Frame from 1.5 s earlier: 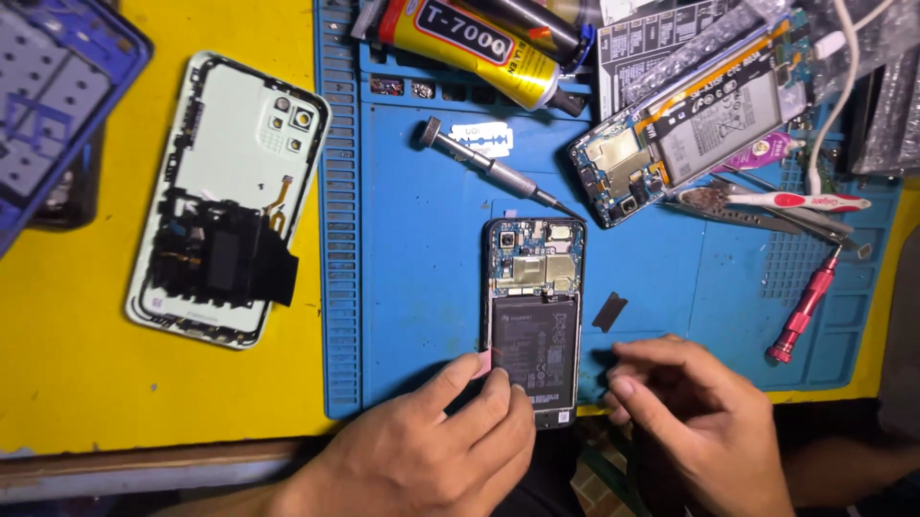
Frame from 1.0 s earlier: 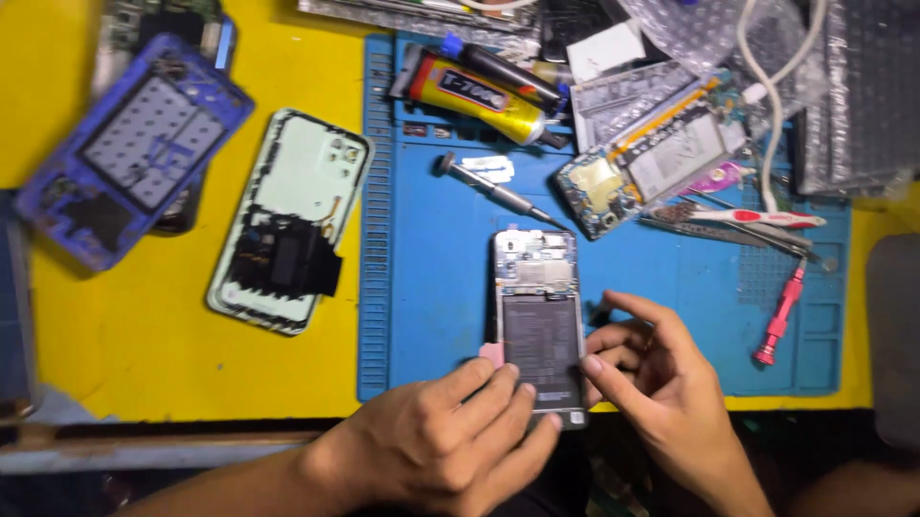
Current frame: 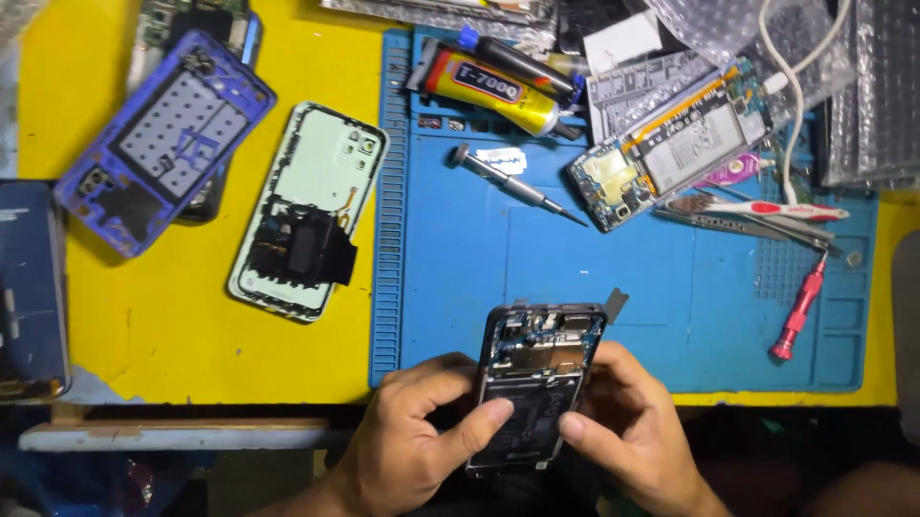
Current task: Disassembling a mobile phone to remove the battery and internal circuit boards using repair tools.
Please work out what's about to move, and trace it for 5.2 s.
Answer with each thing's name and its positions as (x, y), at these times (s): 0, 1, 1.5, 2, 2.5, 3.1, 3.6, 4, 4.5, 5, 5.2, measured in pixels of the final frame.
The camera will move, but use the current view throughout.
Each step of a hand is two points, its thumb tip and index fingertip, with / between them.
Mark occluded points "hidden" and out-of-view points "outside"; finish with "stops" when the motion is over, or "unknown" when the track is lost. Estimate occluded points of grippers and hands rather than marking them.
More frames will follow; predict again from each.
opened phone with black battery: (535, 388) (567, 361) (529, 377) (534, 358) (541, 368) (519, 359) (505, 360) stops
silver precision screwdriver: (515, 184) (515, 184) (515, 184) (515, 184) (522, 195) (464, 178) (464, 178) (464, 178) (458, 224) (499, 150) (515, 127)
black motherboard cover plate: (300, 247) (300, 247) (300, 247) (300, 247) (300, 247) (301, 249) (301, 251) (301, 253) (373, 259) (422, 229) (417, 190)
left hand: (503, 405)/(502, 404) (516, 433)/(515, 413) (494, 420)/(500, 412) (421, 297)/(433, 277) (476, 155)/(474, 180) (439, 127)/(439, 144) (283, 284)/(304, 202) (288, 291)/(305, 205) (367, 303)/(371, 202) (367, 263)/(437, 181) (360, 219)/(431, 171)
right hand: (562, 418)/(555, 358) (550, 413)/(555, 414) (533, 464)/(520, 386) (555, 431)/(552, 374) (552, 443)/(594, 355) (526, 443)/(582, 364) (575, 427)/(595, 363) (573, 327)/(558, 297) (519, 234)/(509, 218) (549, 171)/(547, 156) (558, 155)/(558, 137)

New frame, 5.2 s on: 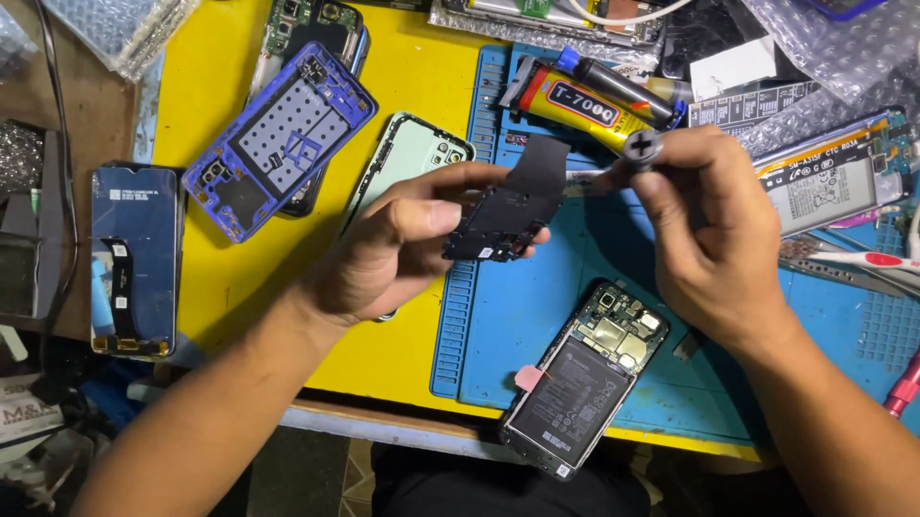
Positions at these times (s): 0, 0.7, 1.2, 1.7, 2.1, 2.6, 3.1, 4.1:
opened phone with black battery: (585, 379) (585, 379) (585, 379) (587, 369) (589, 372) (564, 375) (555, 382) (550, 381)
silver precision screwdriver: (632, 155) (711, 250) (640, 390) (798, 351) (819, 391) (697, 468) (675, 475) (616, 415)
black motherboard cover plate: (509, 204) (608, 274) (595, 343) (756, 314) (761, 334) stops
left hand: (453, 228)/(521, 185) (562, 262)/(570, 284) (588, 325)/(581, 333) (595, 473)/(584, 463) (589, 477)/(595, 458) (538, 481)/(541, 463) (487, 479)/(508, 450) (503, 446)/(518, 422)
right hand: (649, 178)/(651, 160) (629, 276)/(650, 246) (643, 377)/(621, 331) (755, 354)/(786, 327) (719, 399)/(782, 360) (646, 386)/(634, 373) (640, 446)/(624, 417) (603, 402)/(600, 373)

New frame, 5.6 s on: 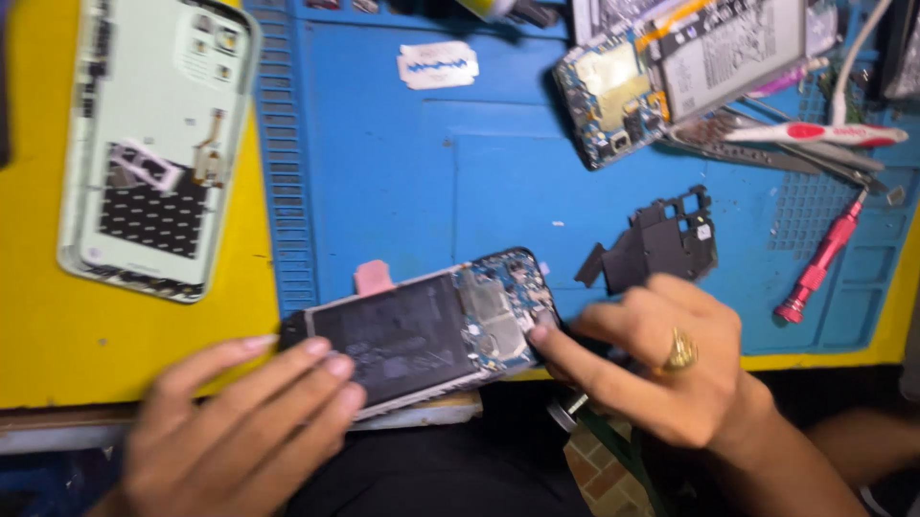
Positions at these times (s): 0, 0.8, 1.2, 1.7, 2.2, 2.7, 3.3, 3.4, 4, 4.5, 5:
opened phone with black battery: (424, 337) (421, 336) (421, 336) (421, 336) (421, 336) (421, 336) (448, 314) (454, 311) (462, 283) (462, 278) (453, 284)
mint green phone back cover: (158, 144) (156, 138) (176, 135) (227, 143) (402, 214) (424, 212) (401, 193) (402, 195) (408, 213) stops
silver precision screwdriver: (582, 396) (500, 242) (502, 230) (652, 278) (520, 277) (508, 269) (494, 341) (499, 349) (490, 353) (485, 345) (491, 349)
left hand: (334, 433)/(359, 391) (25, 177)/outside (44, 173)/(42, 145) (102, 158)/(99, 133) (294, 176)/(288, 191) (362, 167)/(355, 159) (403, 270)/(385, 304) (403, 269)/(396, 305) (445, 285)/(435, 295) (444, 293)/(426, 328) (427, 288)/(404, 335)
right hand: (559, 342)/(540, 319) (478, 211)/(451, 183) (477, 194)/(443, 173) (597, 229)/(591, 205) (514, 246)/(467, 212) (484, 245)/(478, 225) (480, 300)/(467, 277) (484, 309)/(470, 282) (483, 320)/(469, 287) (494, 317)/(468, 287) (506, 312)/(471, 292)

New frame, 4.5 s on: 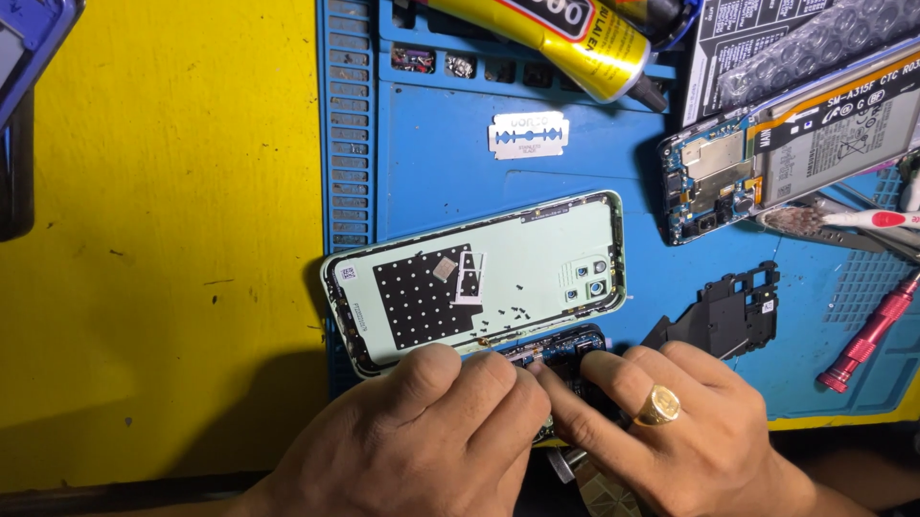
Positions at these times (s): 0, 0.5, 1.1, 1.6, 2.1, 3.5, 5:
opened phone with black battery: (543, 366) (538, 379) (533, 458) (533, 458) (533, 458) (539, 407) (562, 423)
mint green phone back cover: (474, 281) (476, 280) (481, 281) (498, 286) (487, 287) (399, 366) (409, 366)
silver precision screwdriver: (579, 457) (581, 455) (889, 278) (843, 307) (872, 309) stops
black motherboard cover plate: (724, 314) (724, 314) (724, 314) (724, 314) (724, 314) (724, 314) (608, 313)
left hand: (542, 403)/(505, 425) (523, 397)/(480, 432) (546, 392)/(519, 387) (442, 252)/(450, 220) (437, 249)/(440, 220) (329, 399)/(324, 362) (582, 354)/(586, 299)
right hand: (583, 418)/(541, 368) (590, 406)/(541, 370) (909, 300)/outside (870, 339)/(893, 336) (597, 501)/(564, 471) (558, 477)/(565, 392) (616, 369)/(629, 328)

